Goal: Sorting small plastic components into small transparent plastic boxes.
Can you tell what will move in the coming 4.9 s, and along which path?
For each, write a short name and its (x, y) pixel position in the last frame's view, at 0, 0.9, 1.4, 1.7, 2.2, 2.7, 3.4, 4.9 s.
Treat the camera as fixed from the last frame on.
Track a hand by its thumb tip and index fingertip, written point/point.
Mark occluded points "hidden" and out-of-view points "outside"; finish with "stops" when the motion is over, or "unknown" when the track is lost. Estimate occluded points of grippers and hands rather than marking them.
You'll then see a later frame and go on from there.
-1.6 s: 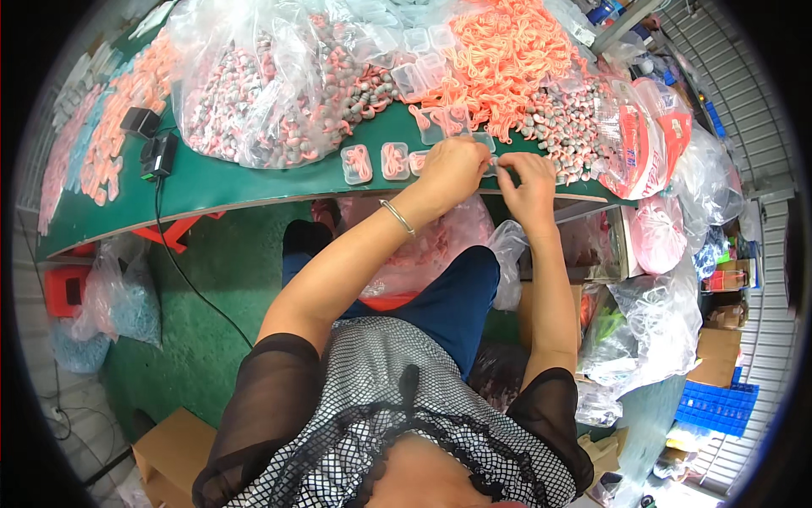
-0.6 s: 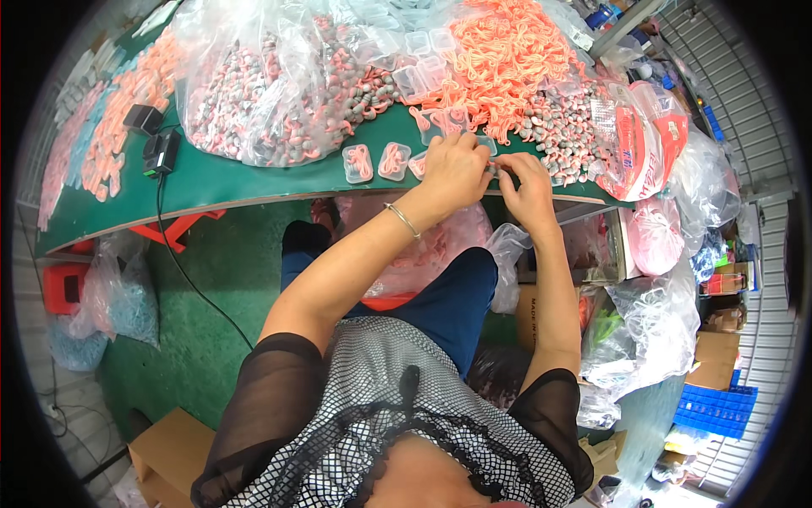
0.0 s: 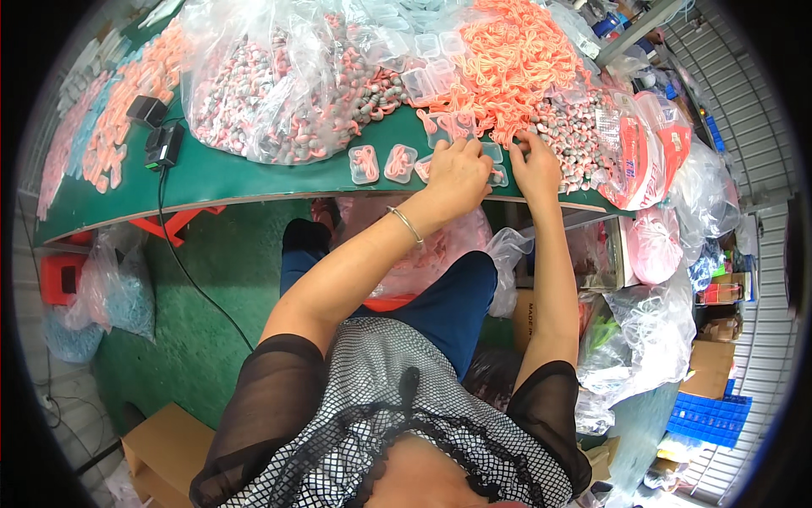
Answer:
small clear hinged plastic box: (494, 165) (493, 170) (494, 173) (494, 173) (491, 179) (497, 187) (437, 166) hidden
orange plastic clip: (520, 136) (496, 171) (495, 174) (494, 175) hidden hidden hidden hidden
left hand: (482, 189)/(483, 170) (480, 193)/(491, 167) (481, 192)/(493, 159) (479, 189)/(483, 151) (477, 188)/(476, 167) (482, 191)/(484, 177) (413, 184)/(413, 151) (380, 175)/(385, 164)
right hand: (512, 145)/(518, 137) (505, 176)/(499, 168) (507, 158)/(505, 145) (506, 164)/(509, 150) (503, 190)/(507, 178) (494, 196)/(502, 178) (436, 184)/(442, 155) (458, 143)/(469, 128)

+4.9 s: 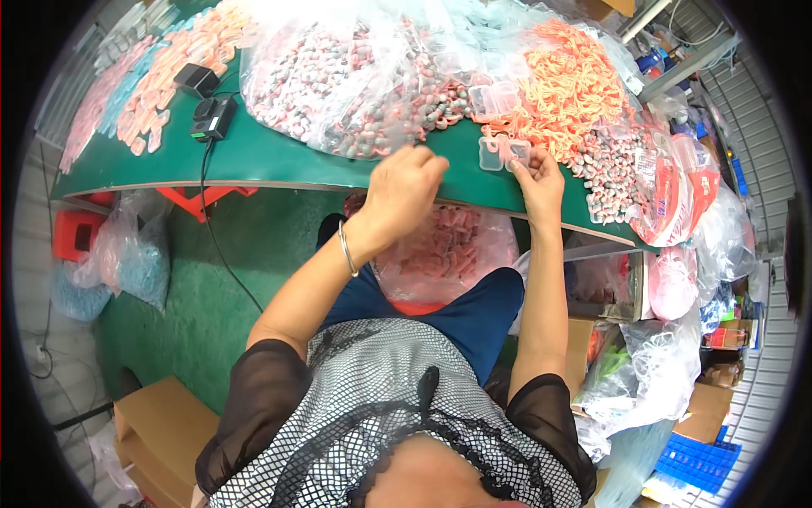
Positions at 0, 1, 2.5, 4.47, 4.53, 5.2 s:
small clear hinged plastic box: (504, 154) (478, 168) (483, 167) (475, 164) stops
left hand: (437, 182)/(443, 173) (437, 158)/(438, 153) (470, 176)/(467, 168) (472, 190)/(474, 158) (472, 189)/(474, 161) (472, 189)/(473, 169)
right hand: (509, 162)/(520, 149) (487, 191)/(492, 176) (573, 172)/(575, 167) (491, 175)/(491, 171) (490, 177)/(490, 172) (501, 161)/(501, 148)

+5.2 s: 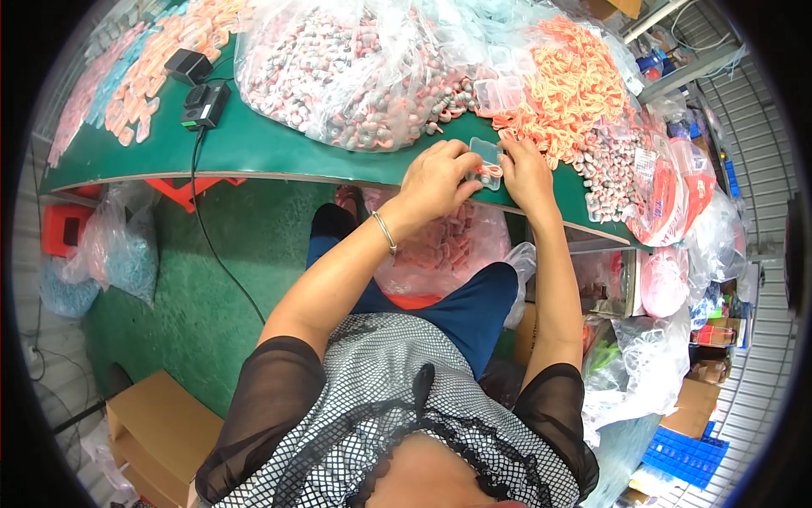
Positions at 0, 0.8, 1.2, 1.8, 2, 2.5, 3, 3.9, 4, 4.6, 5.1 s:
small clear hinged plastic box: (485, 164) (473, 169) (451, 170) stops
small clear hinged plastic box: (500, 95) (500, 95) (488, 93) (501, 173) stops
orange plastic clip: hidden hidden hidden hidden hidden hidden hidden hidden (528, 149) (510, 174) (509, 181)
gray and pink earplug: hidden hidden hidden hidden hidden (581, 159) (552, 178) (510, 184) (509, 189) hidden hidden
left hand: (475, 185)/(478, 165) (460, 175)/(456, 162) (443, 171)/(447, 155) (442, 149)/(436, 131) (447, 140)/(446, 127) (494, 166)/(495, 161) (493, 183)/(488, 179) (493, 195)/(492, 184) stops
right hand: (504, 157)/(504, 144) (471, 179)/(473, 160) (493, 106)/(490, 72) (497, 197)/(504, 188) (500, 200)/(507, 192) (579, 168)/(582, 163) (556, 185)/(558, 182) (517, 186)/(516, 180) (523, 162)/(523, 153) (520, 179)/(522, 170) (522, 176)/(522, 166)

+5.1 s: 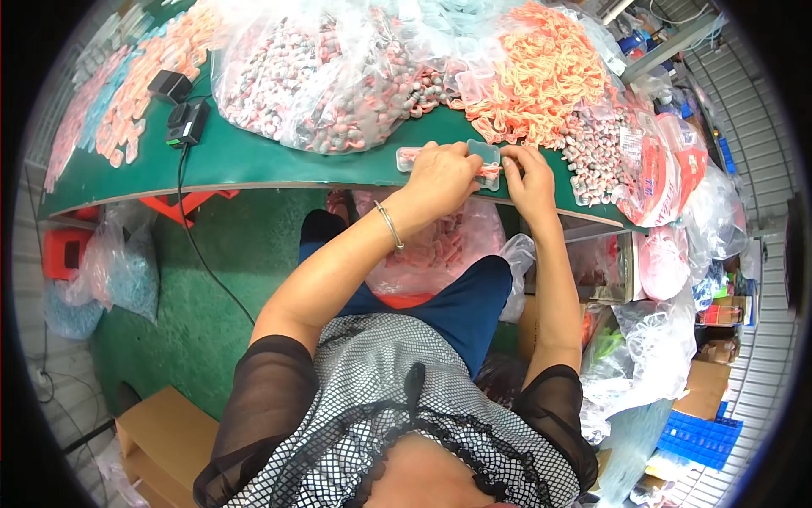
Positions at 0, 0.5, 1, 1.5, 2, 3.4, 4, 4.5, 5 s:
small clear hinged plastic box: (485, 165) (489, 168) (491, 171) (488, 176) (482, 173) (428, 167) stops
small clear hinged plastic box: hidden hidden hidden (473, 85) (473, 85) (478, 164) stops
orange plastic clip: hidden hidden hidden hidden hidden (466, 104) (483, 160) (481, 171) (475, 170)
left hand: (471, 186)/(473, 169) (471, 183)/(484, 135) (473, 185)/(485, 145) (476, 184)/(479, 173) (469, 177)/(468, 169) (456, 127)/(454, 118) (470, 158)/(468, 155) (472, 181)/(470, 164) (460, 154)/(461, 137)
right hand: (501, 165)/(500, 155) (507, 160)/(508, 149) (508, 185)/(512, 162) (507, 195)/(513, 167) (485, 182)/(487, 162) (490, 188)/(495, 183) (497, 166)/(497, 156) (488, 174)/(492, 166) (481, 171)/(486, 166)

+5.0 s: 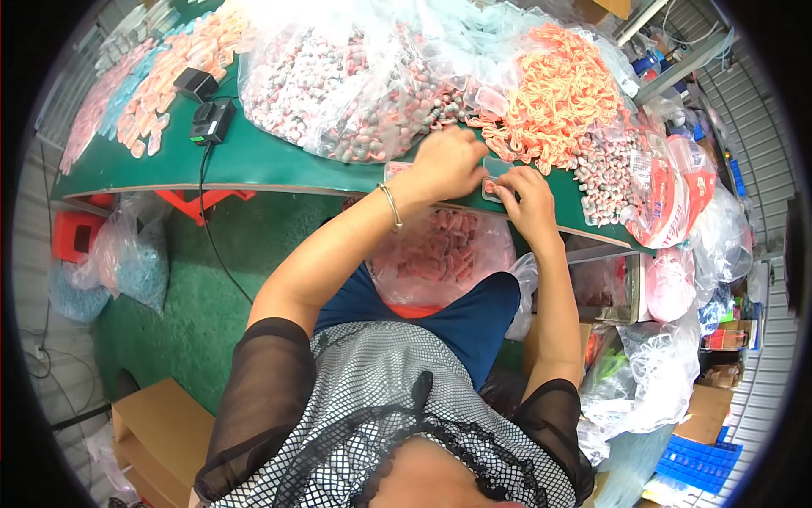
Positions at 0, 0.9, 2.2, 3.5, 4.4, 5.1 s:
small clear hinged plastic box: (496, 180) (497, 181) (497, 181) (502, 178) (505, 181) (504, 195)
gray and pink earplug: hidden (579, 175) (543, 198) (502, 188) hidden hidden
left hand: (478, 171)/(479, 155) (445, 119)/(445, 117) (468, 159)/(466, 154) (491, 193)/(487, 186) (486, 197)/(491, 183) (485, 200)/(499, 178)
right hand: (496, 189)/(502, 185) (581, 181)/(586, 176) (542, 200)/(546, 192) (504, 192)/(506, 188) (519, 179)/(523, 172) (512, 203)/(516, 188)

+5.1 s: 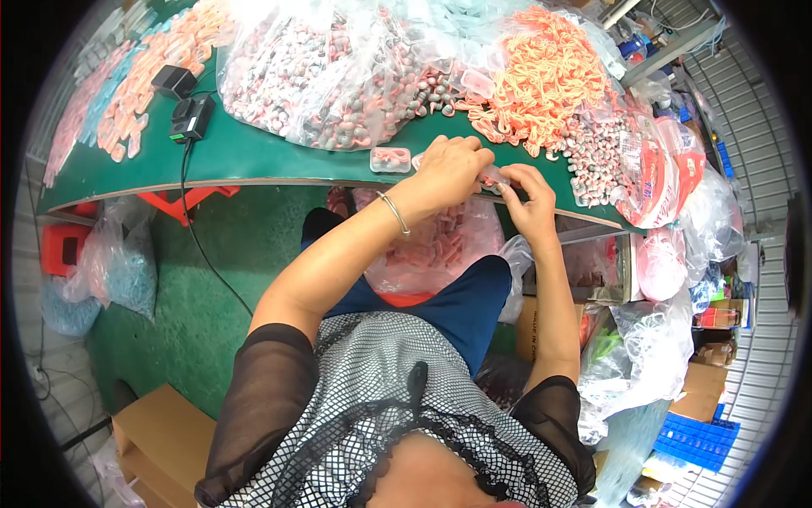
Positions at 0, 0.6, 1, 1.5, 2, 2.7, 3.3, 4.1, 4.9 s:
small clear hinged plastic box: (492, 178) (493, 177) (494, 177) (502, 178) (477, 170) (467, 170) (467, 170) hidden hidden
small clear hinged plastic box: (473, 81) (473, 81) (473, 81) (473, 81) (473, 81) (499, 95) (511, 167) stops
left hand: (473, 183)/(486, 161) (480, 179)/(482, 169) (477, 180)/(479, 172) (484, 182)/(481, 173) (464, 173)/(468, 159) (450, 132)/(452, 124) (445, 117)/(448, 113) (503, 168)/(502, 163) (500, 187)/(501, 167)
right hand: (500, 185)/(503, 171) (497, 188)/(501, 174) (492, 195)/(500, 174) (495, 188)/(503, 172) (487, 171)/(493, 152) (508, 111)/(511, 96) (518, 194)/(519, 183) (528, 187)/(528, 178) (536, 151)/(542, 150)

